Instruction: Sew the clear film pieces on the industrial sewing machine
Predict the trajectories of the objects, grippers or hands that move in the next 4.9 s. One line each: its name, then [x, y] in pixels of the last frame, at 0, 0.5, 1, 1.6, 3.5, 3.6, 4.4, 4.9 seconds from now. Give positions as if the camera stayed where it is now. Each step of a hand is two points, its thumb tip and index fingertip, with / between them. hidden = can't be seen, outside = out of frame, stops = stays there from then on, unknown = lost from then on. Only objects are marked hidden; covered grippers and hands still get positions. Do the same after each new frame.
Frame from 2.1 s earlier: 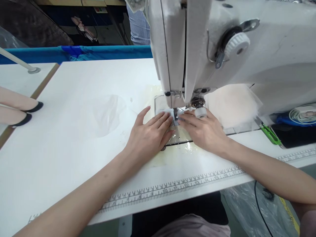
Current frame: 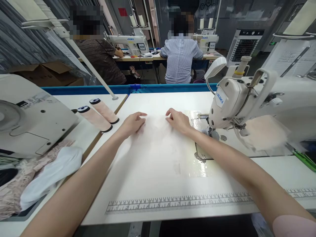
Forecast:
sheer translucent film piece: hidden hidden hidden hidden [257, 126] [258, 125] [308, 205] [236, 187]
left hand: [146, 119]/[148, 116] [147, 122]/[149, 118] [155, 128]/[153, 119] [157, 129]/[154, 115] [202, 166]/[228, 157] [235, 176]/[260, 166] [259, 149]/[265, 142] [238, 169]/[233, 176]
right hand: [169, 118]/[167, 116] [170, 119]/[167, 118] [171, 117]/[169, 116] [168, 126]/[168, 122] [279, 134]/[266, 132] [281, 132]/[266, 130] [275, 182]/[306, 186] [225, 160]/[248, 170]

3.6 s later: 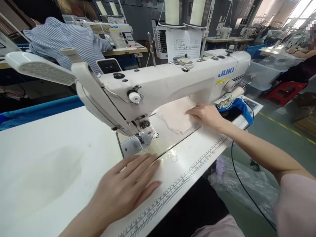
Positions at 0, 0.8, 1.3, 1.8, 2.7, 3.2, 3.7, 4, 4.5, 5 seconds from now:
sheer translucent film piece: [179, 113] [202, 173] [155, 197] [146, 204] [146, 175] [144, 175] stops
left hand: [158, 182]/[170, 162] [182, 136]/[185, 127] [151, 179]/[155, 185] [129, 177]/[140, 172] [141, 164]/[143, 165] [138, 164]/[140, 165] [139, 163]/[142, 166] [138, 163]/[140, 163] [137, 163]/[140, 164] [141, 166]/[134, 172]
right hand: [193, 113]/[187, 114] [181, 169]/[203, 155] [137, 177]/[168, 168] [137, 186]/[160, 177] [140, 163]/[147, 163] [145, 162]/[143, 161] [144, 162]/[141, 160] [145, 162]/[142, 162] [146, 162]/[141, 163] [146, 159]/[144, 163]

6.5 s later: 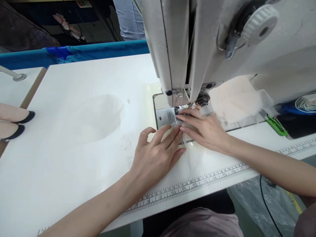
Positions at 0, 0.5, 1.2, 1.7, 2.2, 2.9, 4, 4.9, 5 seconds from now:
sheer translucent film piece: [183, 137] [182, 133] [181, 128] [180, 126] [182, 130] [181, 123] [181, 130] [180, 127] [179, 126]
left hand: [182, 145]/[184, 132] [180, 141]/[183, 128] [181, 138]/[183, 123] [181, 136]/[182, 121] [184, 154]/[181, 139] [182, 126]/[176, 132] [176, 142]/[183, 132] stops
right hand: [183, 126]/[178, 116] [191, 125]/[183, 120] [189, 124]/[185, 119] [188, 122]/[184, 116] [194, 133]/[189, 130] [194, 121]/[188, 122] [192, 130]/[188, 135] [190, 127]/[185, 131] [190, 127]/[186, 131]

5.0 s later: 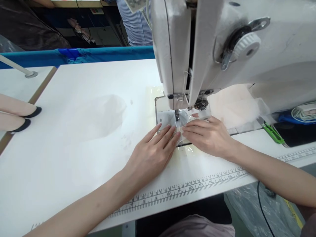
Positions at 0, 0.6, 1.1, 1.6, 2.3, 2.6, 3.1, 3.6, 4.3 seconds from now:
sheer translucent film piece: [179, 129] [178, 124] [176, 119] [176, 118] [174, 126] [174, 126] [179, 127] [178, 124] [177, 127]
left hand: [173, 145]/[181, 133] [173, 135]/[179, 125] [172, 132]/[179, 124] [172, 129]/[178, 121] [169, 130]/[172, 122] [169, 131]/[174, 125] [178, 141]/[181, 129] [183, 146]/[181, 128] [184, 157]/[182, 132]
right hand: [189, 130]/[185, 134] [188, 125]/[183, 127] [188, 124]/[183, 125] [189, 121]/[182, 122] [185, 134]/[176, 135] [185, 134]/[176, 135] [185, 128]/[185, 123] [186, 127]/[183, 119] [189, 135]/[184, 136]

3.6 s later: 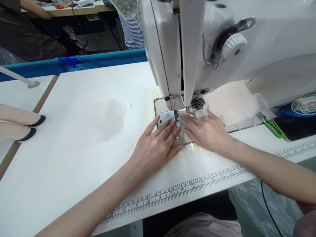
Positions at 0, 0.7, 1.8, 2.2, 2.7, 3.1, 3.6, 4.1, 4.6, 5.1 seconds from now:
sheer translucent film piece: [178, 124] [176, 128] [176, 126] [176, 125] [176, 124] [173, 120] [174, 120] [175, 131] [176, 142] [174, 146]
left hand: [184, 145]/[181, 128] [185, 156]/[181, 132] [173, 142]/[181, 133] [173, 143]/[181, 134] [177, 144]/[178, 131] [178, 139]/[176, 124] [177, 133]/[172, 115] [185, 153]/[188, 143] [168, 135]/[165, 137] [167, 128]/[163, 138]
right hand: [186, 127]/[183, 119] [189, 135]/[184, 136] [187, 136]/[183, 137] [186, 134]/[182, 133] [184, 136]/[181, 132] [182, 133]/[180, 125] [183, 129]/[181, 122] [192, 126]/[179, 123] [180, 141]/[180, 129] [180, 147]/[181, 143]

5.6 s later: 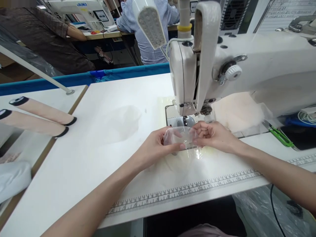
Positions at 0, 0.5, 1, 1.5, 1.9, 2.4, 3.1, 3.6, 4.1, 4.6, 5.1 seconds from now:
sheer translucent film piece: [181, 141] [181, 145] [182, 149] [181, 152] [180, 152] [181, 152] [183, 156] [185, 162] [185, 163] [185, 162] [189, 143]
left hand: [187, 145]/[182, 139] [175, 142]/[183, 139] [180, 141]/[184, 142] [177, 142]/[184, 141] [175, 142]/[185, 141] [178, 142]/[185, 141] [185, 145]/[188, 138] [186, 147]/[191, 144] [188, 150]/[191, 151] [181, 150]/[186, 155] [185, 145]/[190, 141]
right hand: [193, 143]/[190, 135] [190, 140]/[189, 136] [191, 142]/[188, 140] [192, 141]/[188, 137] [191, 142]/[189, 139] [192, 144]/[190, 143] [196, 148]/[191, 149] [197, 159]/[199, 161] [197, 162]/[198, 163] [194, 147]/[195, 150] [193, 133]/[192, 135]

